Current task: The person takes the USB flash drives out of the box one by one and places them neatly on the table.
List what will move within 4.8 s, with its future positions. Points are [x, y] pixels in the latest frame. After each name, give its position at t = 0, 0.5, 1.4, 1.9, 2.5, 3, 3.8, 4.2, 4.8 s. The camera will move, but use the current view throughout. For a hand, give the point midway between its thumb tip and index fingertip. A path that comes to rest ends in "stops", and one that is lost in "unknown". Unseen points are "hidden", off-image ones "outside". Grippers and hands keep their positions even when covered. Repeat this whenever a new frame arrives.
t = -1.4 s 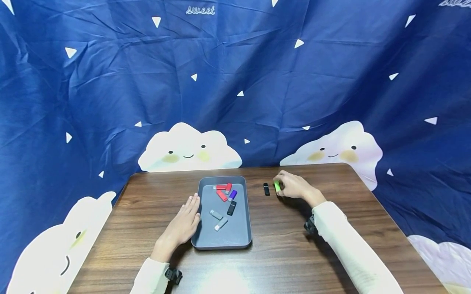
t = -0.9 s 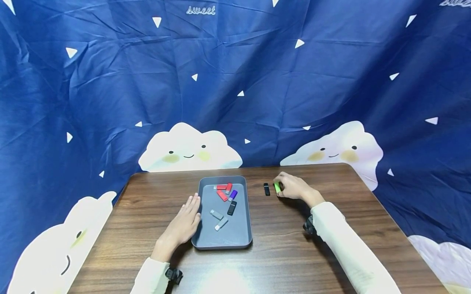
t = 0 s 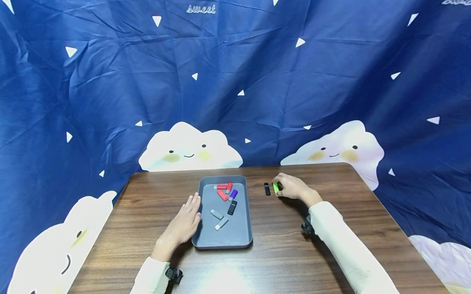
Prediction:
right hand: [279, 188] [279, 188] [280, 188] [281, 187] [273, 186] [263, 184] [249, 184] [245, 185] [236, 188]

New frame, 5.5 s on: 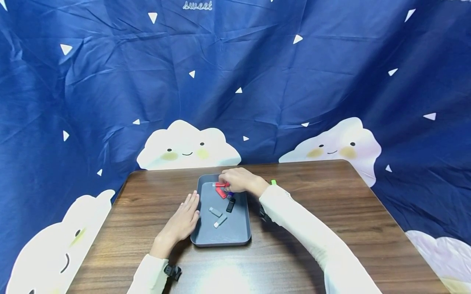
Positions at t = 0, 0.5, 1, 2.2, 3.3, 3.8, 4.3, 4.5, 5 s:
right hand: [230, 187] [226, 190] [224, 192] [225, 194] [226, 196] [226, 195] [225, 193] stops

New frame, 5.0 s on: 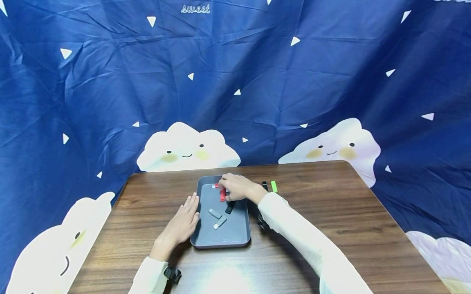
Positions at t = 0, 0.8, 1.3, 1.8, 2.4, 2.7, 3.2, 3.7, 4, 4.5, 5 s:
red USB flash drive: [222, 194] [222, 194] [222, 194] [224, 193] [224, 193] [225, 193] [230, 192] [235, 189] [238, 188] [245, 188] [249, 188]
right hand: [228, 193] [226, 195] [225, 195] [227, 193] [228, 193] [229, 193] [233, 192] [239, 190] [243, 189] [249, 188] [253, 188]

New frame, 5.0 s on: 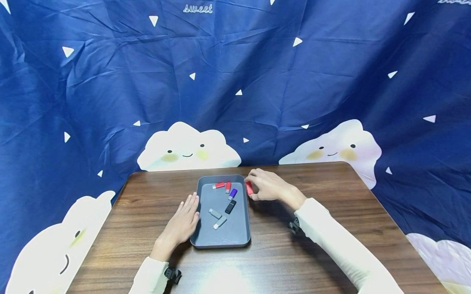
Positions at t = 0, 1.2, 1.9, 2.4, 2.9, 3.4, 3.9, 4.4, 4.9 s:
red USB flash drive: [249, 189] [259, 188] [264, 187] [267, 187] [270, 187] [274, 187] [277, 187] [280, 187] [282, 187]
right hand: [254, 188] [263, 187] [268, 186] [272, 186] [275, 187] [278, 186] [280, 186] [284, 186] [286, 187]

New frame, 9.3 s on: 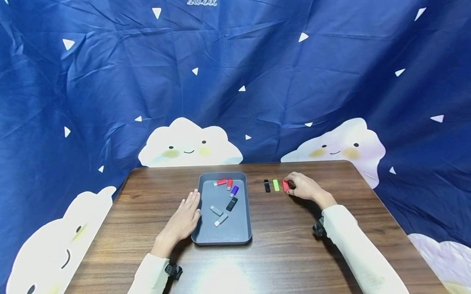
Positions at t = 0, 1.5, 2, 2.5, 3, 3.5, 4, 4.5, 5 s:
right hand: [291, 185] [291, 184] [289, 183] [282, 182] [275, 183] [267, 182] [255, 183] [245, 186] [238, 189]

